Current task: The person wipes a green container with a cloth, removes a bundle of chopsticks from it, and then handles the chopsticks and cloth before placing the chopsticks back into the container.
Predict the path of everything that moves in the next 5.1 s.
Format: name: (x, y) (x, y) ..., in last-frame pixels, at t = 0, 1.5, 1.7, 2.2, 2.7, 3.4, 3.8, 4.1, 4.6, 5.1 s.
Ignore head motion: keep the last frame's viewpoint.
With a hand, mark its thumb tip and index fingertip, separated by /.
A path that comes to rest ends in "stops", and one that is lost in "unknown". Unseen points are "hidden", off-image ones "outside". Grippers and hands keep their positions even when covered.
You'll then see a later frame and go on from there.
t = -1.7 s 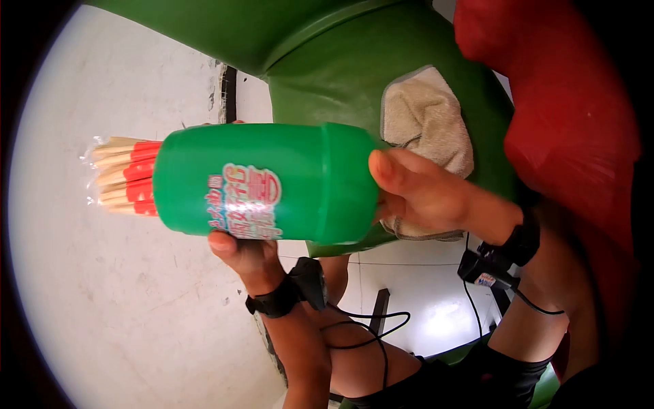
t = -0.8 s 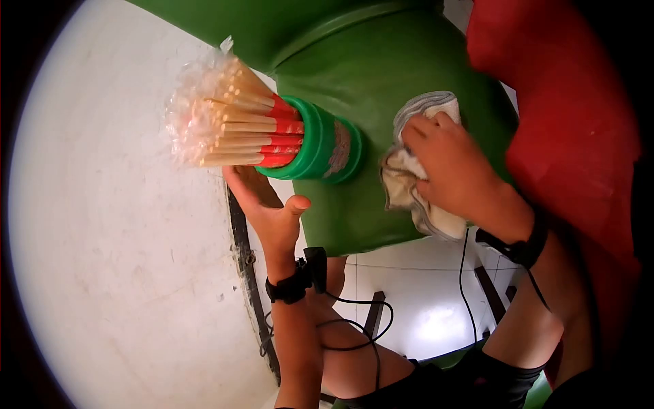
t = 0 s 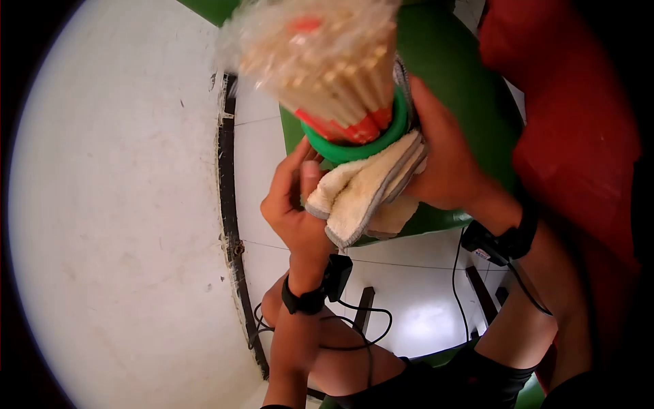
green plastic container with chopsticks: (356, 138) (361, 136) (361, 136) (339, 148) (370, 155) (368, 161) (365, 160) (362, 158) (329, 143) (342, 130)
beige cloth with gray trim: (373, 184) (384, 195) (374, 138) (364, 169) (394, 179) (391, 186) (389, 183) (383, 182) (349, 170) (350, 173)
left hand: (318, 168)/(300, 140) (231, 252)/(233, 233) (233, 179)/(223, 161) (283, 174)/(282, 140) (348, 172)/(315, 152) (357, 180)/(322, 162) (362, 182)/(325, 165) (362, 182)/(326, 165) (290, 171)/(274, 149) (248, 195)/(232, 170)
right hand: (368, 181)/(386, 75) (531, 177)/(510, 125) (450, 81)/(444, 48) (354, 86)/(324, 80) (415, 108)/(369, 93) (416, 124)/(373, 101) (414, 130)/(377, 99) (409, 132)/(377, 101) (370, 111)/(351, 80) (384, 118)/(332, 80)

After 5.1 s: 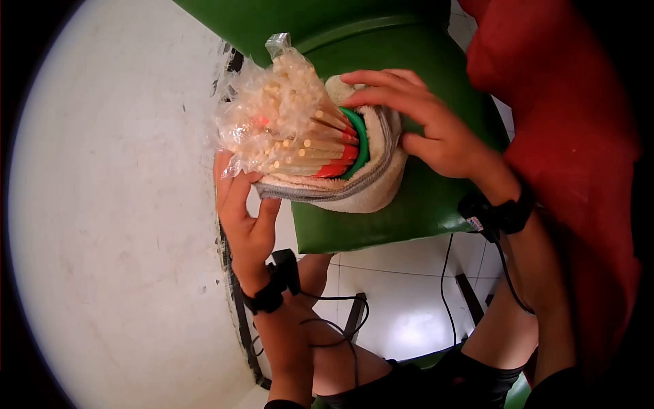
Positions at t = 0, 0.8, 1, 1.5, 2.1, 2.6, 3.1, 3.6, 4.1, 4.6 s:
green plastic container with chopsticks: (349, 146) (349, 146) (349, 146) (349, 146) (349, 146) (360, 158) (329, 143) (340, 129) stops
beige cloth with gray trim: (370, 179) (412, 154) (404, 134) (407, 138) (439, 123) (459, 95) (447, 127) (450, 147) (447, 190) (449, 171)
left hand: (274, 194)/(261, 171) (331, 246)/(327, 230) (343, 202)/(336, 191) (421, 214)/(415, 197) (333, 193)/(313, 185) (376, 170)/(325, 124) (351, 167)/(290, 134) (451, 220)/(425, 192) (412, 205)/(400, 157) (398, 190)/(422, 181)
right hand: (397, 136)/(360, 102) (467, 102)/(462, 86) (425, 83)/(441, 55) (404, 206)/(405, 110) (480, 101)/(450, 79) (487, 72)/(461, 53) (527, 92)/(470, 67) (499, 160)/(450, 115) (474, 236)/(447, 159) (488, 182)/(451, 140)

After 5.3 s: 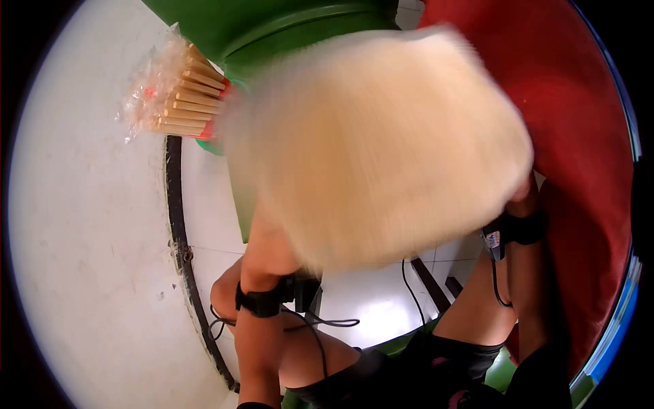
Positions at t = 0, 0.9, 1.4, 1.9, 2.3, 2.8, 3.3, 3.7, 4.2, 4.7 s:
green plastic container with chopsticks: (215, 138) (215, 138) (279, 132) (270, 128) (240, 105) (228, 106) (228, 101) (250, 109) stops
beige cloth with gray trim: (378, 148) (367, 185) (369, 99) (346, 132) (312, 108) (291, 99) (276, 72) (319, 83) (315, 87) (317, 103)
left hand: (315, 195)/(327, 177) (321, 187)/(306, 173) (280, 154)/(218, 113) (269, 147)/(224, 116) (244, 115)/(202, 110) (230, 117)/(197, 111) (228, 127)/(203, 102) (245, 127)/(196, 112) (263, 152)/(207, 117) (264, 151)/(211, 114)
right hand: (471, 132)/(443, 115) (408, 179)/(369, 158) (373, 107)/(362, 69) (344, 155)/(320, 117) (315, 135)/(278, 93) (299, 136)/(267, 99) (292, 126)/(264, 83) (322, 93)/(294, 61) (325, 115)/(301, 67) (325, 128)/(305, 88)

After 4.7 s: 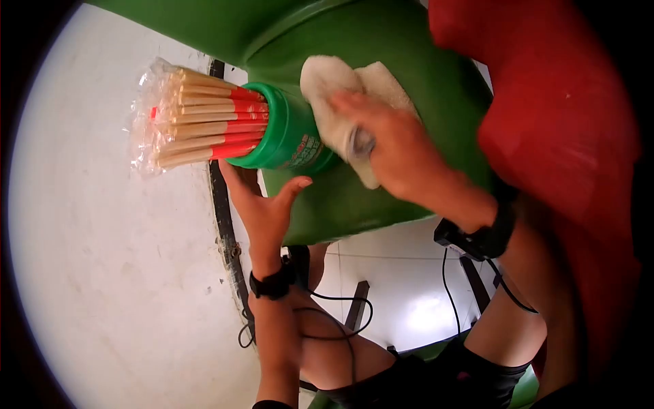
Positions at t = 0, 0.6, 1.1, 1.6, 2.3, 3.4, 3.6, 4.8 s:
green plastic container with chopsticks: (283, 129) (282, 138) (285, 152) (285, 147) (255, 153) (259, 142) (259, 141) (293, 154)
beige cloth with gray trim: (353, 115) (340, 117) (340, 128) (339, 130) (285, 119) (321, 117) (323, 113) (416, 65)
left hand: (302, 168)/(242, 134) (303, 171)/(238, 145) (293, 179)/(232, 158) (249, 184)/(217, 152) (251, 171)/(221, 164) (234, 164)/(213, 159) (229, 159)/(209, 155) (269, 194)/(236, 152)
right hand: (363, 141)/(337, 99) (354, 145)/(330, 95) (361, 158)/(331, 110) (355, 160)/(329, 113) (325, 159)/(293, 115) (340, 157)/(303, 120) (346, 147)/(311, 102) (428, 96)/(402, 57)

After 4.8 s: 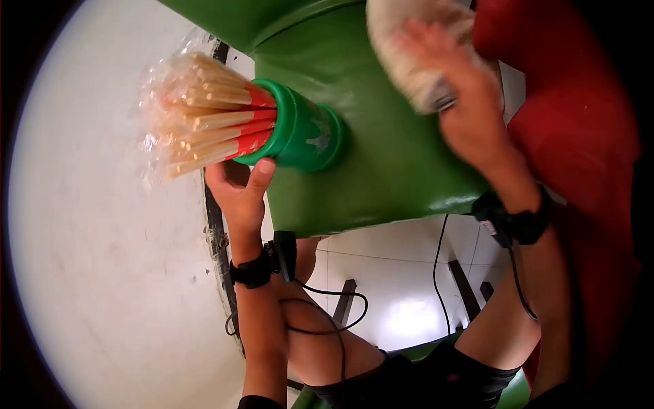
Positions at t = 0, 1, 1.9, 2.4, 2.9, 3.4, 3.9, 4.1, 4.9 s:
green plastic container with chopsticks: (294, 128) (284, 122) (278, 125) (264, 122) (280, 120) (268, 120) (273, 133) (280, 120) (265, 122)
beige cloth with gray trim: (424, 51) (358, 107) (344, 105) (327, 114) (407, 80) (327, 107) (383, 70) (404, 44) (340, 82)
left hand: (265, 163)/(236, 122) (252, 145)/(223, 121) (251, 127)/(214, 121) (255, 121)/(214, 125) (241, 141)/(195, 122) (264, 136)/(202, 112) (258, 130)/(193, 133) (246, 136)/(207, 115) (239, 133)/(221, 123)
right hand: (434, 83)/(411, 42) (368, 126)/(353, 92) (364, 133)/(348, 95) (329, 156)/(305, 110) (418, 67)/(415, 44) (330, 144)/(304, 94) (402, 87)/(377, 46) (401, 56)/(382, 8) (346, 104)/(333, 73)

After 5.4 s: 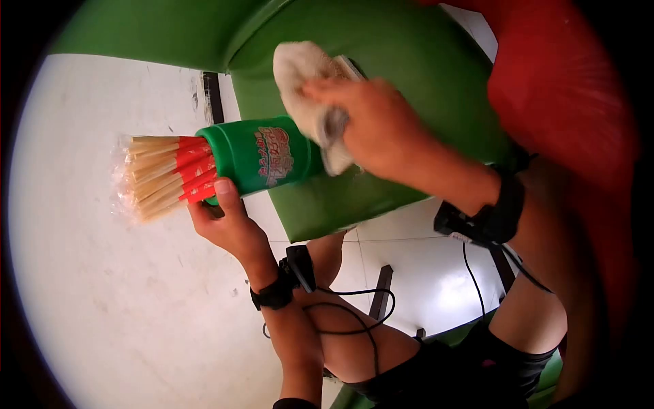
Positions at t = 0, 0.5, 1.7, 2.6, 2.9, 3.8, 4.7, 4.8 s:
green plastic container with chopsticks: (260, 155) (261, 157) (275, 151) stops
beige cloth with gray trim: (319, 102) (319, 112) (420, 93) (409, 70) stops
left hand: (220, 175)/(208, 165) (228, 174)/(210, 164) (209, 193)/(223, 168) (216, 192)/(238, 177) (204, 197)/(220, 175) (179, 216)/(199, 204) (224, 205)/(224, 214) (222, 205)/(224, 215)
right hand: (335, 123)/(305, 100) (347, 152)/(320, 132) (418, 53)/(419, 49) (416, 36)/(408, 23) (412, 44)/(401, 23) (426, 49)/(415, 28) stops

